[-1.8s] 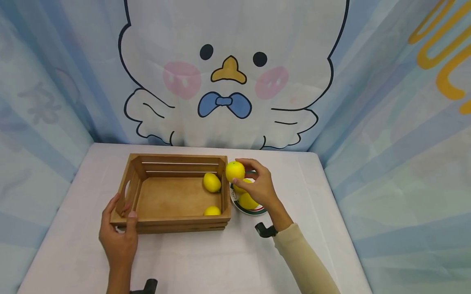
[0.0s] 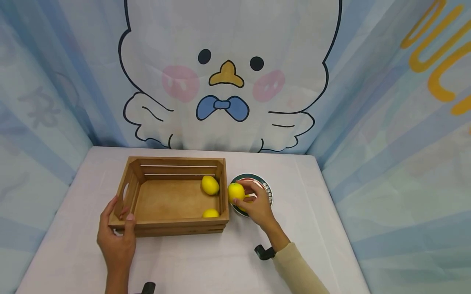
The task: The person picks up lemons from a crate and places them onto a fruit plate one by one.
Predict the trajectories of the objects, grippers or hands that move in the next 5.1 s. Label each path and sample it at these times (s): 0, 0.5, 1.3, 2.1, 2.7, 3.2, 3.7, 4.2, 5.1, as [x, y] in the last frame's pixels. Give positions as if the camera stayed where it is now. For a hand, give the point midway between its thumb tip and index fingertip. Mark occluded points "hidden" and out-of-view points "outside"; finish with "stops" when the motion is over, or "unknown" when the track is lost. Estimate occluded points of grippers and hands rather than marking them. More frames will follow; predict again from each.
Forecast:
yellow lemon: [236, 192] [237, 192] [240, 196] [247, 195] [253, 193] [255, 192] [258, 191] [264, 189] [266, 185]
right hand: [236, 189] [237, 190] [240, 192] [248, 192] [254, 190] [256, 189] [260, 189] [265, 187] [266, 183]

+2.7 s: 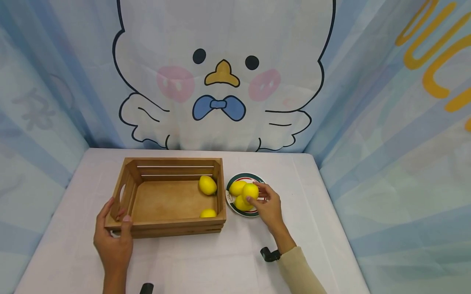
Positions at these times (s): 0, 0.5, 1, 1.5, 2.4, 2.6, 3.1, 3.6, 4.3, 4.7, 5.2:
yellow lemon: [250, 192] [252, 191] [256, 190] [264, 186] [265, 183] [264, 183] [264, 185] [263, 186] [263, 185] [256, 181] [256, 181]
right hand: [251, 189] [253, 188] [257, 188] [262, 186] [263, 182] [263, 183] [262, 183] [262, 183] [264, 181] [266, 180] [264, 171]

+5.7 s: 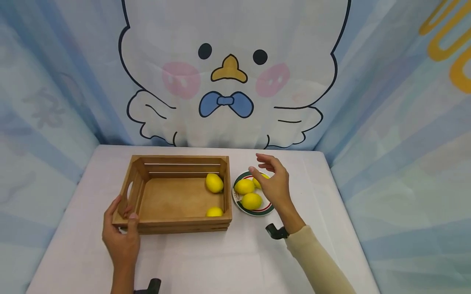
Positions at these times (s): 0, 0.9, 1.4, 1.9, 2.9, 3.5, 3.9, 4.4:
right hand: [255, 161] [231, 166] [224, 169] [218, 174] [208, 180] stops

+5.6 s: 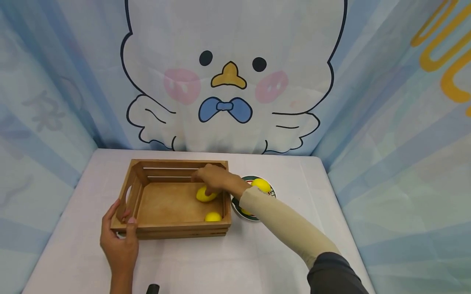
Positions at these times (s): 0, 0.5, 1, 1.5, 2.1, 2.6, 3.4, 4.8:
yellow lemon: [206, 194] [213, 196] [211, 199] [213, 200] [203, 199] [195, 195] [189, 188] [186, 178]
right hand: [200, 188] [205, 191] [210, 198] [214, 202] [203, 200] [195, 197] [188, 189] [186, 179]

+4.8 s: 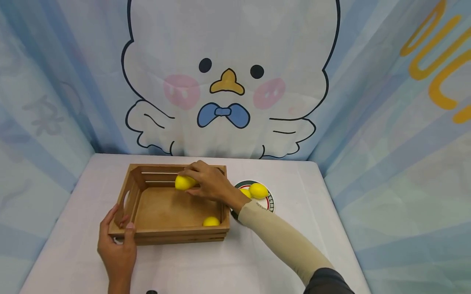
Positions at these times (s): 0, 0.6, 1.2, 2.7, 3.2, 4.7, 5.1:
yellow lemon: [185, 182] [186, 177] [187, 172] [204, 161] [212, 162] [225, 174] [230, 170]
right hand: [185, 183] [186, 178] [187, 173] [203, 162] [212, 161] [225, 171] [231, 168]

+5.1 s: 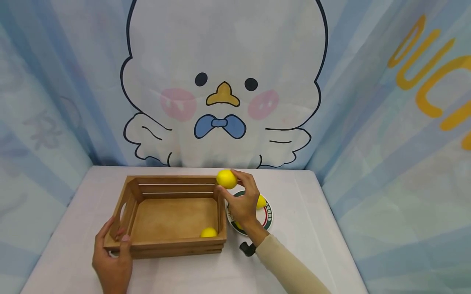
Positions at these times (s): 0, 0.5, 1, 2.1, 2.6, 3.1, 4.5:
yellow lemon: [227, 179] [234, 178] [234, 181] [233, 190] [236, 194] [235, 200] [237, 209]
right hand: [227, 177] [234, 177] [235, 179] [233, 188] [235, 191] [235, 197] [236, 207]

